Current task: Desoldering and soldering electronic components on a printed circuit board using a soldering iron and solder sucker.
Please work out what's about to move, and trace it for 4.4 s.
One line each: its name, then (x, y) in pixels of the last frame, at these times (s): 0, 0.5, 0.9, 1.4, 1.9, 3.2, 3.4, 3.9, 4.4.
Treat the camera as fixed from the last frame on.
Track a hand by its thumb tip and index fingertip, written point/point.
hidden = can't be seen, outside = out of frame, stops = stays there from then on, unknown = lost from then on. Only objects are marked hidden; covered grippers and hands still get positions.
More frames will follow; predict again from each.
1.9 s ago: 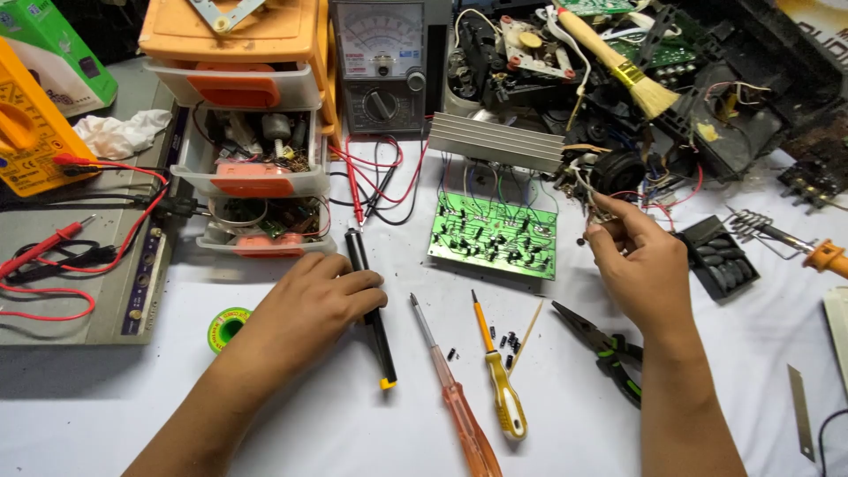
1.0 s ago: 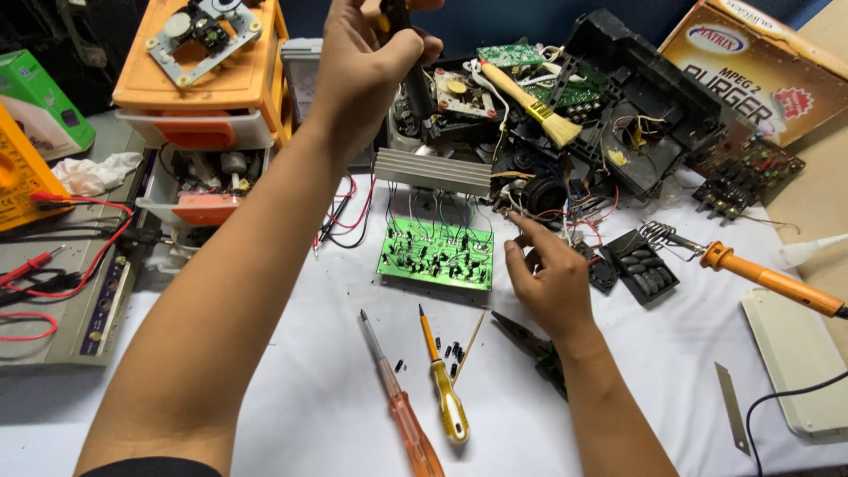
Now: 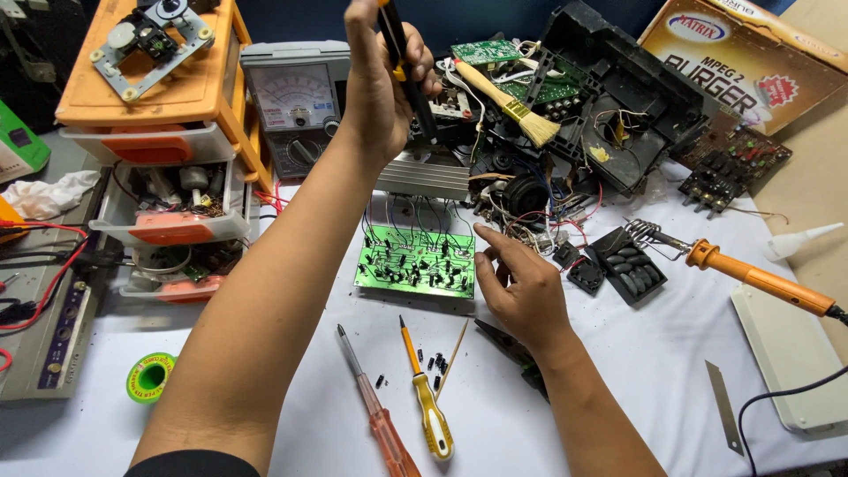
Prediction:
black and yellow solder sucker: (404, 69) (423, 62) (436, 80) (425, 79) (447, 72) (423, 64) (420, 69) (427, 87) (429, 87)
left hand: (358, 9)/(411, 60) (427, 40)/(441, 53) (436, 51)/(459, 67) (424, 51)/(441, 69) (474, 80)/(465, 28) (442, 59)/(446, 47) (441, 56)/(443, 70) (422, 39)/(433, 85) (411, 45)/(440, 72)

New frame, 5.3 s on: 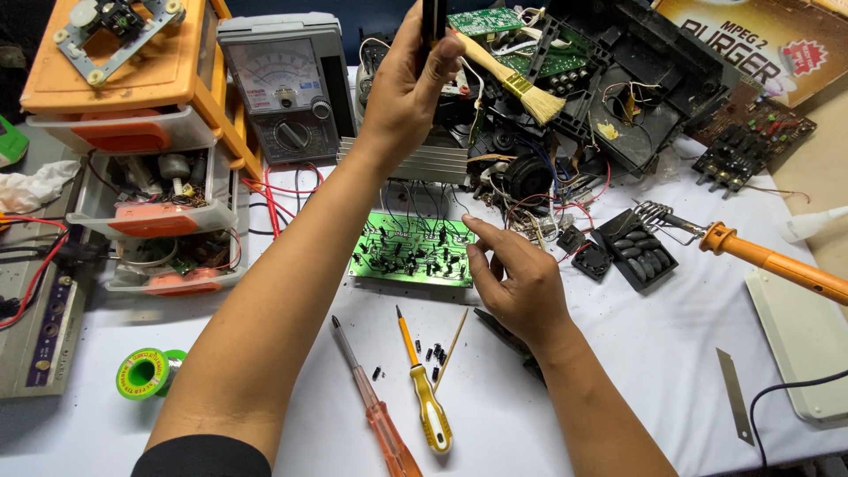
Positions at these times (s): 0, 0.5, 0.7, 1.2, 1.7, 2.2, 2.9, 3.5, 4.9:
black and yellow solder sucker: (432, 33) (407, 65) (417, 63) (435, 43) (419, 65) (434, 44) (306, 49) (289, 67) (170, 190)
left hand: (454, 47)/(460, 12) (370, 6)/(418, 68) (405, 13)/(433, 56) (460, 51)/(466, 37) (395, 16)/(431, 69) (455, 51)/(463, 35) (290, 15)/outside (192, 11)/(308, 77) (151, 208)/(195, 169)

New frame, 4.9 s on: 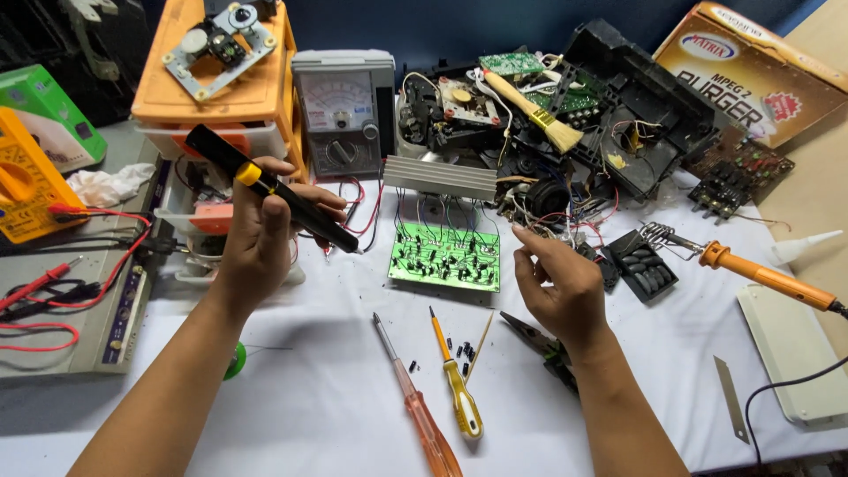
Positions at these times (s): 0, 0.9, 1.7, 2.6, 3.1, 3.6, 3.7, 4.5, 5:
black and yellow solder sucker: (276, 192) (282, 213) (289, 219) (355, 234) (321, 222) (289, 234) (290, 236) (296, 241) (314, 186)
orange-handled soldering iron: (738, 265) (738, 265) (738, 265) (738, 265) (738, 265) (738, 265) (738, 265) (845, 284) (661, 212)
left hand: (268, 205)/(291, 176) (274, 217)/(290, 203) (289, 224)/(300, 210) (322, 258)/(343, 235) (330, 250)/(350, 231) (295, 249)/(309, 224) (296, 249)/(307, 226) (291, 253)/(318, 237) (318, 205)/(325, 165)
right hand: (521, 252)/(514, 229) (518, 251)/(506, 229) (502, 287)/(496, 259) (396, 294)/(396, 270) (422, 336)/(419, 287) (770, 297)/(787, 294) (769, 279)/(779, 271) outside/(846, 311) (646, 203)/(651, 194)

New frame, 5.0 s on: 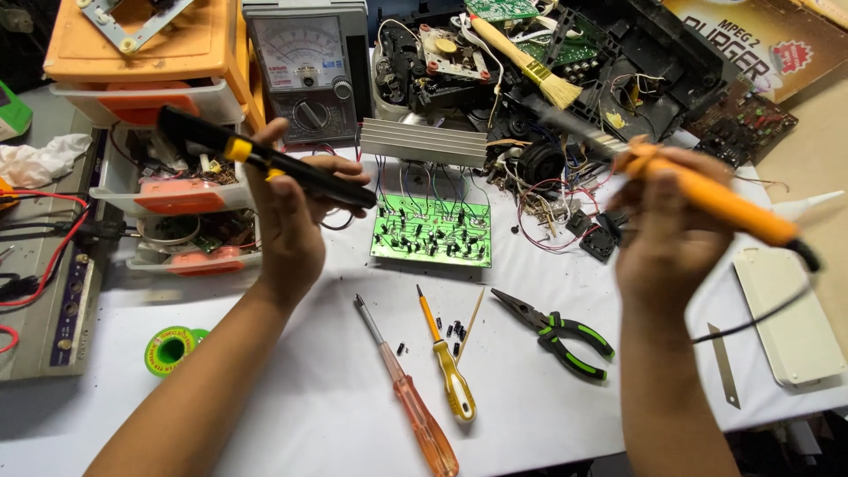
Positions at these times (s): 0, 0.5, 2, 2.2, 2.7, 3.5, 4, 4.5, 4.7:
black and yellow solder sucker: (274, 160) (322, 155) (355, 157) (354, 157) (358, 157) stops
orange-handled soldering iron: (678, 182) (535, 184) (505, 174) (503, 176) (503, 179) (504, 181) stops
left hand: (280, 183)/(287, 134) (310, 168)/(334, 144) (353, 170)/(374, 158) (354, 169)/(373, 156) (358, 167)/(377, 155) stops
right hand: (662, 172)/(665, 160) (544, 209)/(538, 206) (521, 198)/(515, 208) (519, 198)/(512, 208) stops

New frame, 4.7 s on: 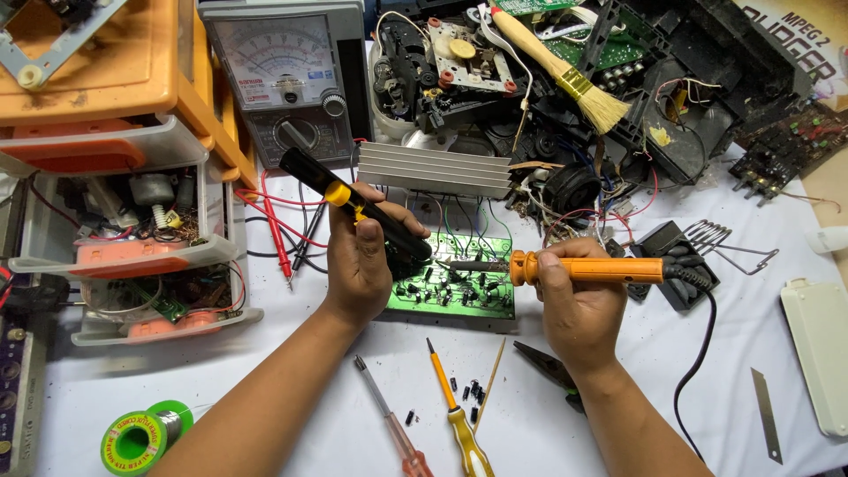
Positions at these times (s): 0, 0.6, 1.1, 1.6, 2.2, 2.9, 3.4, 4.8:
black and yellow solder sucker: (360, 207) (360, 208) (362, 207) (365, 207) (369, 206) (373, 209) (352, 189) (477, 60)
orange-handled soldering iron: (559, 269) (564, 268) (560, 268) (561, 268) (561, 267) (562, 266) (593, 273) (628, 300)
left hand: (363, 223)/(383, 204) (363, 223)/(384, 205) (365, 223)/(379, 190) (367, 222)/(382, 194) (376, 224)/(389, 200) (376, 223)/(393, 202) (356, 209)/(346, 147) (480, 19)/(498, 54)
right hand: (551, 251)/(538, 257) (556, 250)/(545, 256) (551, 251)/(538, 257) (551, 251)/(540, 256) (551, 248)/(540, 257) (553, 247)/(542, 256) (589, 257)/(575, 262) (625, 293)/(613, 290)

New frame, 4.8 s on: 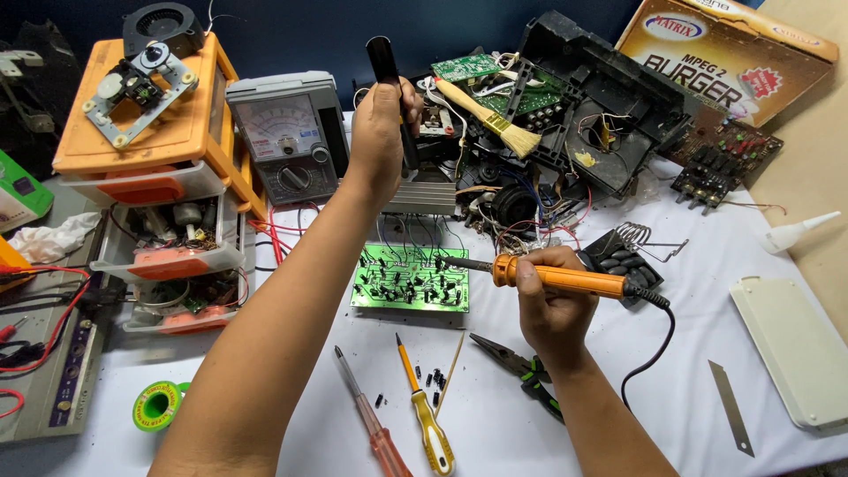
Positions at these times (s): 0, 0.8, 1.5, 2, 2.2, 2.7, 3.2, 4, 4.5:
black and yellow solder sucker: (396, 109) (312, 108) (287, 118) (288, 120) (287, 120) (202, 128) (131, 230) (238, 327) (244, 330)
orange-handled soldering iron: (533, 274) (536, 258) (427, 147) (417, 150) (420, 149) (425, 144) (538, 158) (776, 246) (727, 252)
left hand: (393, 84)/(410, 104) (278, 80)/(308, 88) (251, 93)/(268, 98) (255, 97)/(272, 102) (253, 95)/(270, 100) (148, 100)/(187, 108) (145, 226)/(128, 211) (233, 349)/(240, 312) (249, 354)/(246, 320)
right hand: (526, 266)/(524, 269) (523, 267)/(533, 245) (401, 173)/(405, 153) (397, 169)/(398, 160) (402, 167)/(399, 158) (415, 160)/(404, 152) (513, 170)/(539, 143) (770, 227)/(772, 244) (725, 239)/(723, 245)

